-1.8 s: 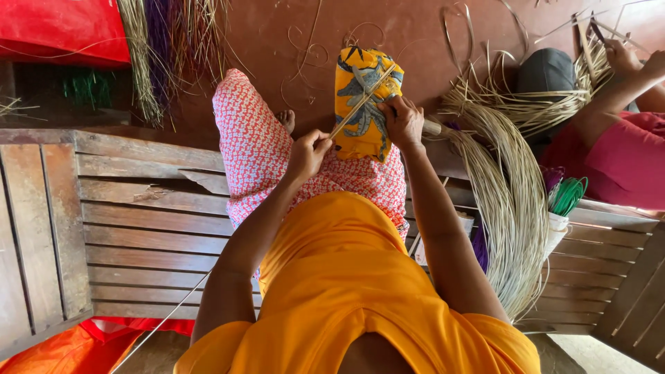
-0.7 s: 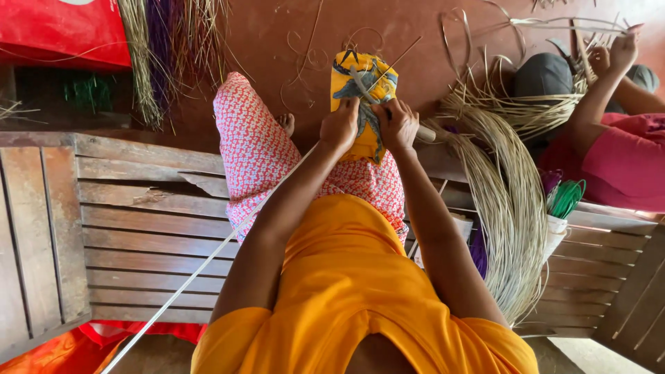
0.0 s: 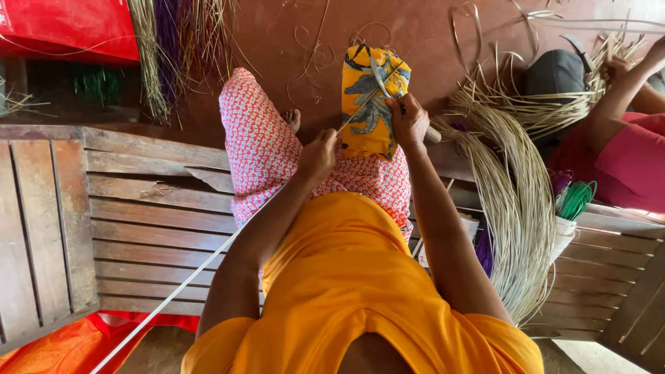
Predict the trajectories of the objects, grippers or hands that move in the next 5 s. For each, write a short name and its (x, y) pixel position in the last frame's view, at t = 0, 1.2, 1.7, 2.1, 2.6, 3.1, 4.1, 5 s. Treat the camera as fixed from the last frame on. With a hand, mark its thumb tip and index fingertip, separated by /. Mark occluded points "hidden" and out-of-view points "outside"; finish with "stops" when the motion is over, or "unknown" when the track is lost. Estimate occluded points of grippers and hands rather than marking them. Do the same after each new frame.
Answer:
curved knife with wooden handle: (397, 105) (396, 102) (404, 62) (494, 23) (501, 10) (466, 11) (404, 73) (385, 97)
long thin pale fiber strip: (249, 220) (264, 212) (253, 173) (236, 149) (308, 102) (312, 109) (338, 104) (358, 95)
left hand: (332, 144)/(334, 140) (328, 151)/(328, 154) (323, 103)/(323, 106) (264, 147)/(264, 146) (228, 149)/(230, 147) (246, 159)/(243, 163) (335, 111)/(332, 113) (356, 95)/(357, 92)
right hand: (388, 97)/(396, 105) (388, 96)/(399, 104) (387, 45)/(380, 44) (472, 13)/(479, 12) outside outside (411, 67)/(410, 59) (373, 94)/(381, 94)

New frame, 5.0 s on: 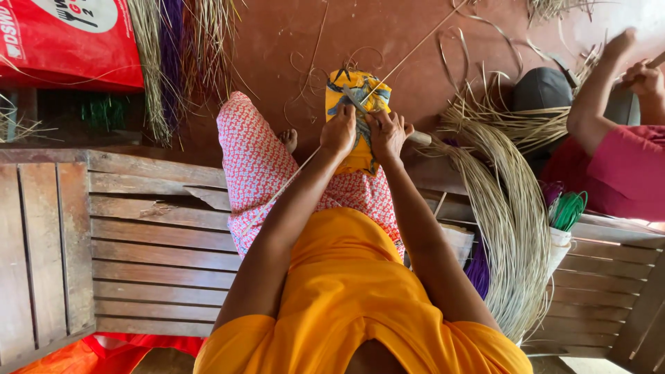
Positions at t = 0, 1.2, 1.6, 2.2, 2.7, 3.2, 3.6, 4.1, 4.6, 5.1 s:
long thin pale fiber strip: (350, 116) (330, 146) (340, 132) (330, 143) (315, 161) (316, 158) (312, 161) (295, 180) (287, 197) (272, 198)
left hand: (349, 116)/(349, 113) (312, 169)/(310, 170) (333, 155)/(321, 139) (348, 130)/(352, 122) (326, 157)/(327, 153) (346, 129)/(346, 125) (348, 132)/(351, 126) (319, 164)/(319, 163) (309, 186)/(303, 168) (351, 126)/(358, 118)
right hand: (365, 115)/(372, 114) (373, 112)/(380, 114) (371, 111)/(379, 113) (373, 115)/(382, 117) stops

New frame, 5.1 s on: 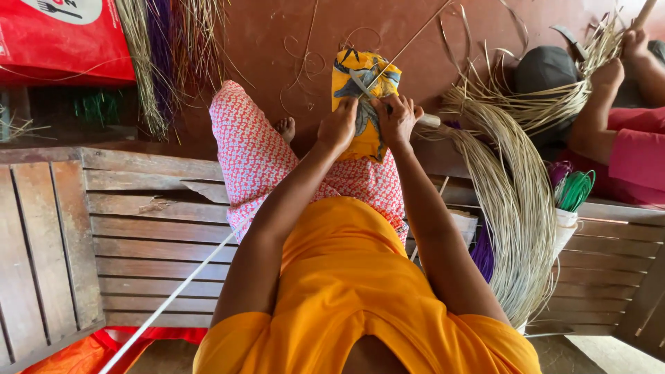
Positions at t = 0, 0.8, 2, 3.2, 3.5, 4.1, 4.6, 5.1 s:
curved knife with wooden handle: (382, 105) (388, 102) (427, 62) (419, 62) (358, 78) (461, 22) (487, 6) (488, 14)
long thin pale fiber strip: (272, 191) (252, 228) (265, 130) (280, 132) (314, 123) (291, 120) (290, 140) (301, 122)
left hand: (349, 114)/(356, 105) (297, 183)/(304, 172) (269, 130)/(273, 133) (277, 138)/(284, 129) (313, 129)/(317, 127) (255, 159)/(253, 163) (242, 175)/(231, 194) (255, 168)/(259, 174)
right hand: (371, 100)/(382, 102) (376, 95)/(387, 100) (430, 49)/(426, 55) (407, 47)/(409, 58) (336, 63)/(333, 53) (431, 2)/(448, 6) outside outside

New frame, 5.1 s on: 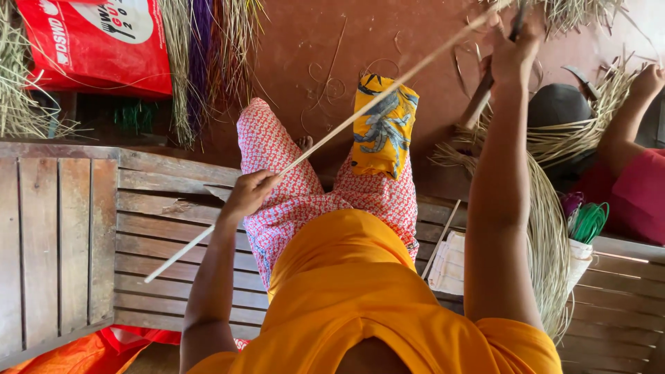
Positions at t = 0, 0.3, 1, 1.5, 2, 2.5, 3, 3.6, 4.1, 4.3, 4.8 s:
curved knife with wooden handle: (503, 54) (449, 89) (396, 124) (395, 126) (394, 129) stops
long thin pale fiber strip: (324, 140) (335, 129) (370, 120) (356, 138) (366, 128) (360, 138) (350, 148) (326, 174) (352, 140) (352, 142) (341, 152)
left hand: (278, 181)/(280, 187) (326, 144)/(328, 142) (366, 132)/(362, 132) (342, 152)/(340, 148) (367, 131)/(367, 133) (355, 145)/(354, 142) (333, 165)/(334, 162) (298, 203)/(303, 199) (365, 146)/(362, 136) (370, 133)/(372, 126) (344, 158)/(351, 148)
right hand: (490, 13)/(502, 32) (444, 84)/(445, 74) (389, 124)/(386, 115) (383, 123)/(392, 119) (383, 127)/(395, 128) stops

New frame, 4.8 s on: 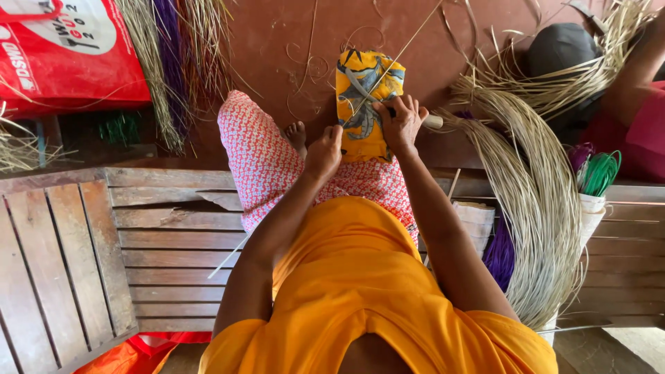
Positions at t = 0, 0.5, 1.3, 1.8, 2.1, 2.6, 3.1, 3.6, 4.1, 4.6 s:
curved knife with wooden handle: (382, 107) (383, 106) (381, 104) (386, 102) (386, 104) (399, 94) (421, 61) (409, 52) (458, 61) (436, 61)
long thin pale fiber strip: (329, 137) (319, 153) (295, 191) (295, 179) (286, 196) (260, 237) (281, 183) (272, 191) (275, 188) (264, 200)
left hand: (333, 143)/(339, 131) (314, 164)/(320, 151) (269, 225)/(277, 216) (351, 126)/(352, 114) (331, 156)/(333, 146) (276, 227)/(285, 212) (258, 223)/(273, 226) (254, 202)/(268, 199) (295, 69)/(250, 32) (355, 107)/(354, 113)
right hand: (373, 104)/(385, 106) (370, 105)/(383, 106) (372, 102)/(384, 104) (376, 100)/(387, 102) (377, 102)/(388, 103) (394, 93)/(404, 100) (391, 65)/(395, 60) (378, 63)/(392, 61) (445, 39)/(450, 34) (441, 56)/(444, 53)

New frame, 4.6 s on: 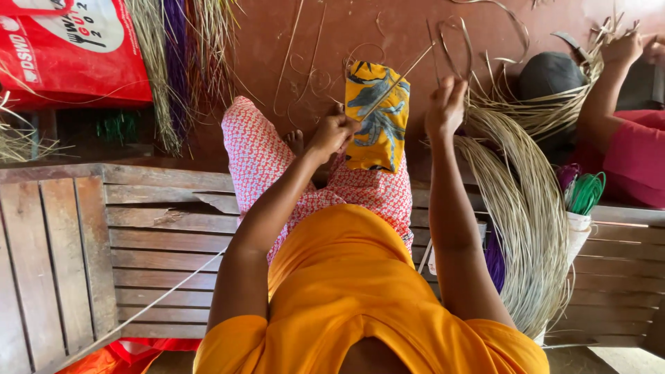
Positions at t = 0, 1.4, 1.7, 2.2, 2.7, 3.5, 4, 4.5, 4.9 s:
curved knife with wooden handle: (439, 85) (396, 115) (388, 119) (389, 122) (391, 118) (430, 100) (392, 120) (403, 101) (382, 112)
long thin pale fiber strip: (265, 210) (243, 233) (279, 214) (269, 215) (250, 231) (267, 197) (187, 121) (265, 77) (355, 108)
left hand: (359, 123)/(358, 129) (297, 170)/(301, 172) (363, 120)/(359, 122) (351, 133)/(350, 137) (316, 168)/(317, 171) (300, 170)/(302, 163) (315, 138)/(290, 108) (260, 127)/(264, 109) (347, 118)/(347, 122)
right hand: (443, 81)/(445, 79) (389, 111)/(397, 116) (378, 118)/(389, 120) (383, 120)/(393, 121) (384, 117)/(395, 122) (417, 84)/(424, 84) (383, 104)/(384, 105) (399, 80)/(401, 62) (374, 111)/(376, 106)

